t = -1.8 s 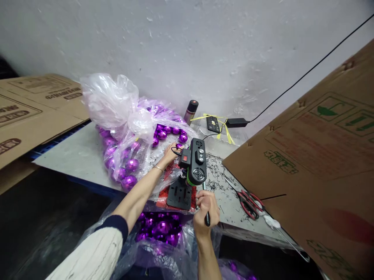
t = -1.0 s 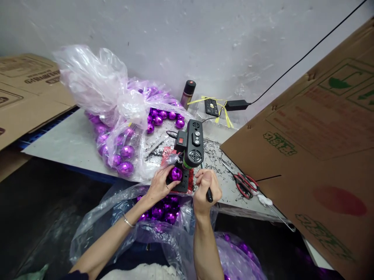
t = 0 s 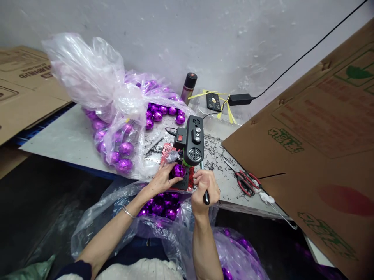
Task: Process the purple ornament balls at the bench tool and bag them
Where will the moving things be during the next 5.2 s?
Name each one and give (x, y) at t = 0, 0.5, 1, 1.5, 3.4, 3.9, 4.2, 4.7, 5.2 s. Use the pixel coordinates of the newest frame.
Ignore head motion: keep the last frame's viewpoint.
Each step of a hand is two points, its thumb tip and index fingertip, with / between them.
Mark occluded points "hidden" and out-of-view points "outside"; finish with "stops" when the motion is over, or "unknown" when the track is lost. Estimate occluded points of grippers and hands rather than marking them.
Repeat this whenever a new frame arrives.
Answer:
shiny purple ornament ball: hidden hidden hidden hidden hidden hidden (159, 149) (172, 167) (178, 167)
black drill press lever: (206, 195) (205, 195) (203, 196) (197, 196) (200, 196) (199, 195) (201, 196) (208, 191) (206, 193)
left hand: (181, 178)/(179, 164) (182, 175)/(179, 163) (181, 175)/(178, 163) (182, 175)/(179, 163) (177, 137)/(178, 136) unknown
right hand: (203, 177)/(192, 185) (203, 177)/(191, 184) (202, 178)/(191, 186) (197, 184)/(187, 186) (202, 180)/(190, 188) (199, 180)/(188, 188) (201, 179)/(190, 187) (207, 172)/(194, 183) (205, 175)/(193, 184)

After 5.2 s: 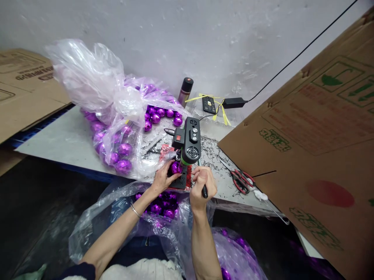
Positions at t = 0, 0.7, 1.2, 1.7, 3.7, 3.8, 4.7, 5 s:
shiny purple ornament ball: hidden hidden hidden hidden hidden (167, 139) (175, 167) (177, 170)
black drill press lever: (204, 189) (201, 194) (197, 195) (197, 195) (197, 192) (199, 191) stops
right hand: (203, 172)/(192, 181) (200, 177)/(189, 184) (197, 182)/(186, 185) (197, 183)/(187, 186) (198, 177)/(188, 185) (199, 176)/(189, 184) stops

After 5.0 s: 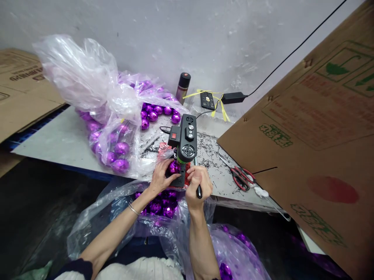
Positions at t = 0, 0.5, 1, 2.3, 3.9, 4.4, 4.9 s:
black drill press lever: (199, 190) (196, 191) (193, 192) (203, 185) (200, 179) stops
knotted plastic bag of ornaments: (115, 105) (115, 105) (115, 105) (115, 105) (121, 106) (127, 106) (128, 105)
right hand: (196, 172)/(186, 180) (195, 175)/(185, 182) (193, 181)/(182, 183) (200, 168)/(189, 179) (123, 177)/(111, 163) (115, 173)/(106, 159) unknown

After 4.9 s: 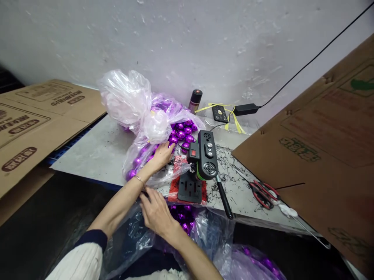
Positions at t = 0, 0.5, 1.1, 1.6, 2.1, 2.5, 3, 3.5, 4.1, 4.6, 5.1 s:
shiny purple ornament ball: (173, 141) (179, 175) (190, 181) (196, 184) (195, 183) (194, 184) (194, 183) (194, 183) (189, 214) hidden hidden
shiny purple ornament ball: hidden hidden hidden hidden hidden hidden hidden hidden hidden (163, 161) (188, 181)
black drill press lever: (224, 199) (224, 199) (224, 199) (224, 199) (224, 199) (218, 211) (215, 211) (211, 209) (222, 210) (222, 209) (227, 208)
left hand: (171, 154)/(175, 147) (173, 169)/(175, 169) (187, 181)/(181, 173) (193, 189)/(188, 175) (194, 189)/(187, 176) (195, 190)/(189, 177) (195, 189)/(189, 177) (195, 189)/(189, 177) (181, 194)/(176, 176) (166, 162)/(161, 154) (189, 184)/(183, 174)

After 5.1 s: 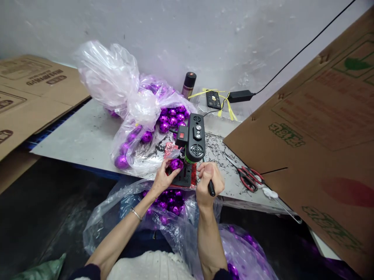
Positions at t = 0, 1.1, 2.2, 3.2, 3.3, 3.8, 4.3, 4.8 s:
shiny purple ornament ball: (176, 164) (183, 167) (170, 198) hidden hidden hidden hidden hidden
shiny purple ornament ball: hidden hidden hidden (171, 165) (176, 167) (180, 169) stops
black drill press lever: (210, 187) (201, 193) (206, 190) (209, 187) (209, 188) (208, 189) (207, 189) (206, 192)
left hand: (179, 169)/(174, 160) (185, 174)/(179, 163) (161, 162)/(161, 152) (175, 167)/(171, 159) (180, 171)/(175, 161) (184, 177)/(181, 163) (185, 174)/(181, 161) (186, 174)/(182, 161)
right hand: (209, 166)/(198, 177) (201, 179)/(191, 183) (205, 172)/(195, 182) (207, 167)/(197, 179) (207, 169)/(196, 179) (204, 170)/(195, 178) (205, 170)/(196, 178) (204, 173)/(194, 181)

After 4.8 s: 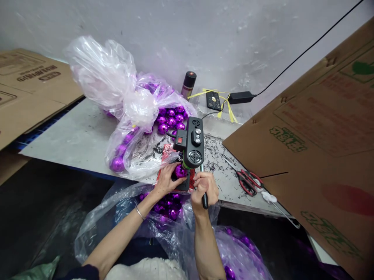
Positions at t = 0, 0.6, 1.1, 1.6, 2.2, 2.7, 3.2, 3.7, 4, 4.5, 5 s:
shiny purple ornament ball: (181, 171) (182, 172) (182, 171) (177, 184) hidden hidden hidden hidden hidden hidden hidden
shiny purple ornament ball: hidden hidden hidden hidden (165, 129) (168, 168) (179, 170) stops
left hand: (185, 177)/(180, 164) (185, 177)/(181, 164) (185, 176)/(181, 163) (179, 191)/(176, 172) (167, 134)/(165, 125) (172, 174)/(167, 159) (181, 176)/(178, 163) (184, 177)/(178, 162) (183, 176)/(179, 162) (184, 179)/(181, 163) (184, 179)/(181, 164)
right hand: (203, 180)/(193, 188) (199, 186)/(190, 188) (198, 186)/(189, 188) (207, 176)/(196, 187) (203, 179)/(192, 188) (206, 176)/(194, 186) (204, 178)/(194, 185) (204, 178)/(193, 186) (204, 178)/(194, 187) (204, 179)/(194, 186) (201, 183)/(190, 188)

